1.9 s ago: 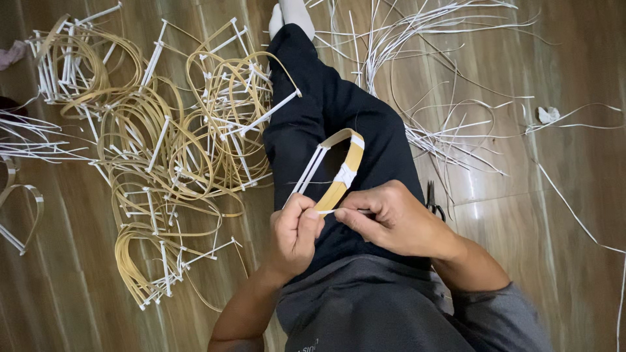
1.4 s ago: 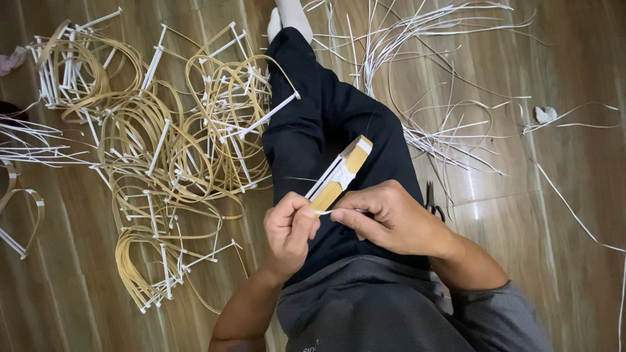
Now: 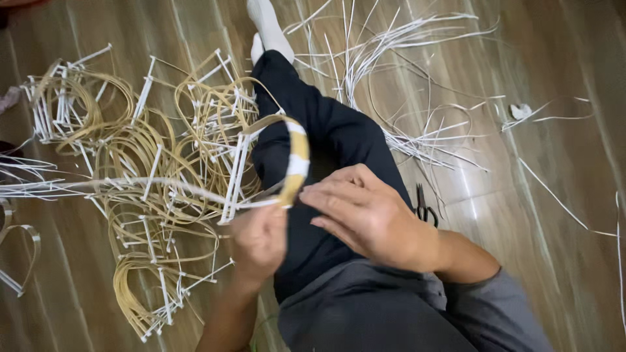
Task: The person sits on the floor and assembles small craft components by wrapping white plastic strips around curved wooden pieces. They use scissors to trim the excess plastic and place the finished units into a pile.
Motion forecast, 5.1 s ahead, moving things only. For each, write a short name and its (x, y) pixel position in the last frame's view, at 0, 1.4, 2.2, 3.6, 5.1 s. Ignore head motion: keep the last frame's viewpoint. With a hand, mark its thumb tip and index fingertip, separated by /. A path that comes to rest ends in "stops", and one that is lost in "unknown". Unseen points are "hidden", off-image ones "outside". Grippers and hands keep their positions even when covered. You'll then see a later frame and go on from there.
D-shaped wooden frame with white bindings: (270, 164) (303, 157) (292, 158) (261, 145) (289, 156)
white plastic wrapping strip: (196, 191) (307, 203) (307, 200) (233, 199) (287, 200)
left hand: (278, 213)/(286, 209) (282, 189)/(286, 198) (272, 193)/(273, 202) (287, 191)/(289, 188) (272, 196)/(271, 205)
right hand: (313, 225)/(303, 196) (313, 234)/(315, 229) (328, 227)/(328, 220) (304, 200)/(300, 178) (301, 207)/(297, 198)

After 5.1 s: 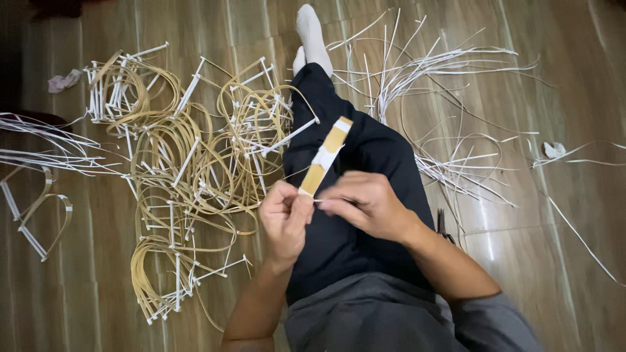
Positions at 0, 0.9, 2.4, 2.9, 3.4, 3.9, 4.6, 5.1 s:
D-shaped wooden frame with white bindings: (324, 159) (309, 155) (328, 162) (379, 203) (315, 162) (326, 162) (308, 189) (319, 278)
white plastic wrapping strip: (317, 200) (272, 207) (325, 205) (318, 207) (299, 220) (326, 200) (347, 213) (358, 219)
left hand: (303, 195)/(300, 203) (323, 198)/(326, 198) (317, 196)/(307, 207) (334, 222)/(344, 228) (335, 206)/(337, 198) (307, 197)/(315, 198) (239, 180)/(243, 182) (334, 210)/(339, 202)
right hand: (329, 208)/(327, 199) (356, 197)/(352, 178) (333, 213)/(333, 202) (316, 195)/(318, 188) (328, 225)/(322, 211) (335, 214)/(334, 209) (387, 253)/(385, 240) (355, 199)/(339, 186)

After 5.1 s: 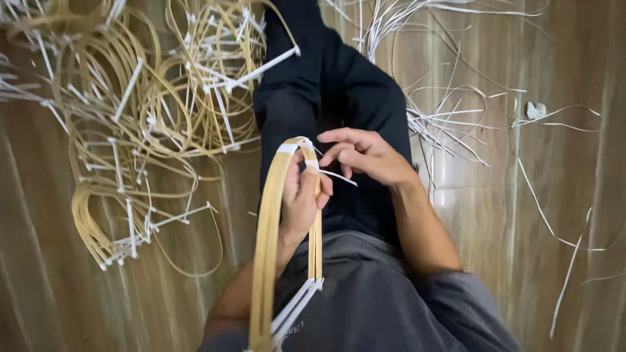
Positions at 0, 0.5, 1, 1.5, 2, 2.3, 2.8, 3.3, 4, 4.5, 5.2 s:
D-shaped wooden frame with white bindings: (289, 240) (306, 247) (304, 250) (301, 249) (302, 247) (303, 246) (300, 246) (296, 246) (292, 247) stops
white plastic wrapping strip: (337, 177) (352, 196) (343, 205) (338, 198) hidden hidden hidden hidden hidden hidden hidden
left hand: (311, 166)/(317, 156) (327, 181)/(324, 160) (324, 191)/(319, 169) (332, 197)/(330, 192) (333, 187)/(330, 189) (332, 179)/(328, 175) (334, 193)/(334, 185) (333, 202)/(333, 190) (344, 185)/(340, 183) (341, 182)/(336, 184) (337, 182)/(334, 181)
right hand: (337, 156)/(319, 138) (334, 176)/(318, 162) (337, 183)/(326, 172) stops

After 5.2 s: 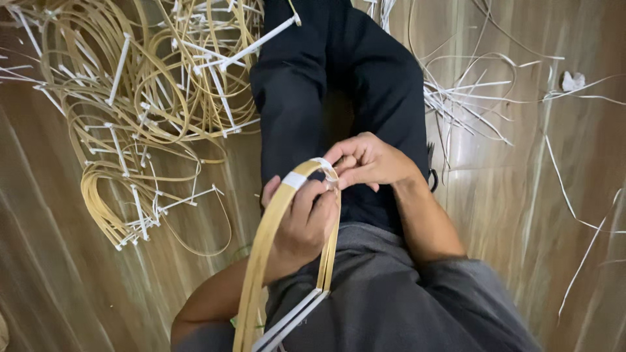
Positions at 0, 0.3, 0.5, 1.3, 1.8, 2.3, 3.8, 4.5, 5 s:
D-shaped wooden frame with white bindings: (287, 252) (288, 252) (288, 254) (287, 255) (283, 257) (280, 254) (131, 129) (255, 117) (290, 150)
black scissors: (431, 169) (431, 169) (431, 169) (431, 169) (431, 169) (431, 169) (419, 185) (485, 141) (315, 161)
left hand: (335, 187)/(331, 187) (327, 188)/(321, 180) (328, 181)/(317, 171) (327, 178)/(317, 174) (283, 170)/(275, 172) (297, 189)/(301, 191) (71, 166)/(89, 163) (181, 149)/(210, 157) (228, 168)/(250, 178)
right hand: (337, 184)/(322, 168) (336, 185)/(320, 169) (335, 185)/(318, 166) (332, 183)/(316, 162) (321, 185)/(305, 165) (306, 193)/(291, 163) (411, 193)/(424, 193) (455, 156)/(468, 157) (313, 167)/(318, 135)

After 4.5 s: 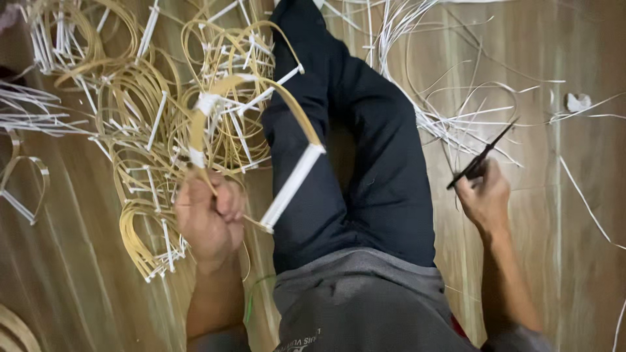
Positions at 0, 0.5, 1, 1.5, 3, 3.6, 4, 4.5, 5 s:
D-shaped wooden frame with white bindings: (256, 149) (287, 178) (278, 187) (198, 166) (188, 236) outside outside (4, 308) (4, 308)
black scissors: (479, 159) (306, 179) (292, 189) (325, 240) (411, 176) (449, 174) (445, 181) (441, 188) (438, 195)
bunch of curved wooden frames with white crossbars: hidden hidden hidden hidden hidden hidden hidden (206, 135) (176, 123)
left hand: (192, 180)/(218, 185) (233, 194)/(253, 203) (243, 202)/(259, 208) (245, 214)/(236, 210) (172, 232)/(171, 227) (189, 184)/(183, 179) (222, 152)/(223, 156) (229, 136)/(220, 138) (207, 84)/(206, 84)
right hand: (454, 175)/(467, 176) (309, 190)/(310, 162) (299, 208)/(312, 191) (327, 268)/(331, 273) (416, 174)/(413, 195) (439, 166)/(442, 184) (403, 188)/(405, 190) (389, 190)/(394, 194) (415, 200)/(419, 206)

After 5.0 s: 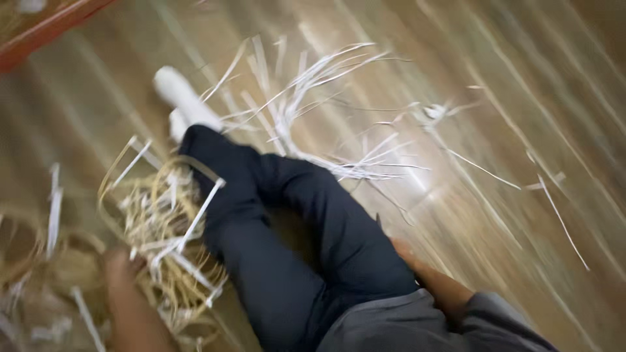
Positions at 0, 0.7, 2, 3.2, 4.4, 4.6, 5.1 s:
bunch of curved wooden frames with white crossbars: (112, 269) (66, 293) (132, 312) (97, 351) (84, 238) (73, 274) (71, 293)
pair of curved wooden frames with white crossbars: hidden hidden (168, 266) (155, 229) (307, 204) (309, 204) (301, 196)
left hand: (135, 218)/(135, 218) (108, 262)/(104, 260) (196, 343)/(180, 331) outside (134, 286)/(131, 285) (157, 280)/(135, 269) (208, 286)/(207, 264)
right hand: (364, 235)/(371, 239) (363, 233)/(371, 237) (186, 346)/(171, 329) (168, 332)/(168, 302) (331, 246)/(322, 237) (329, 249)/(320, 241) (323, 247)/(314, 237)

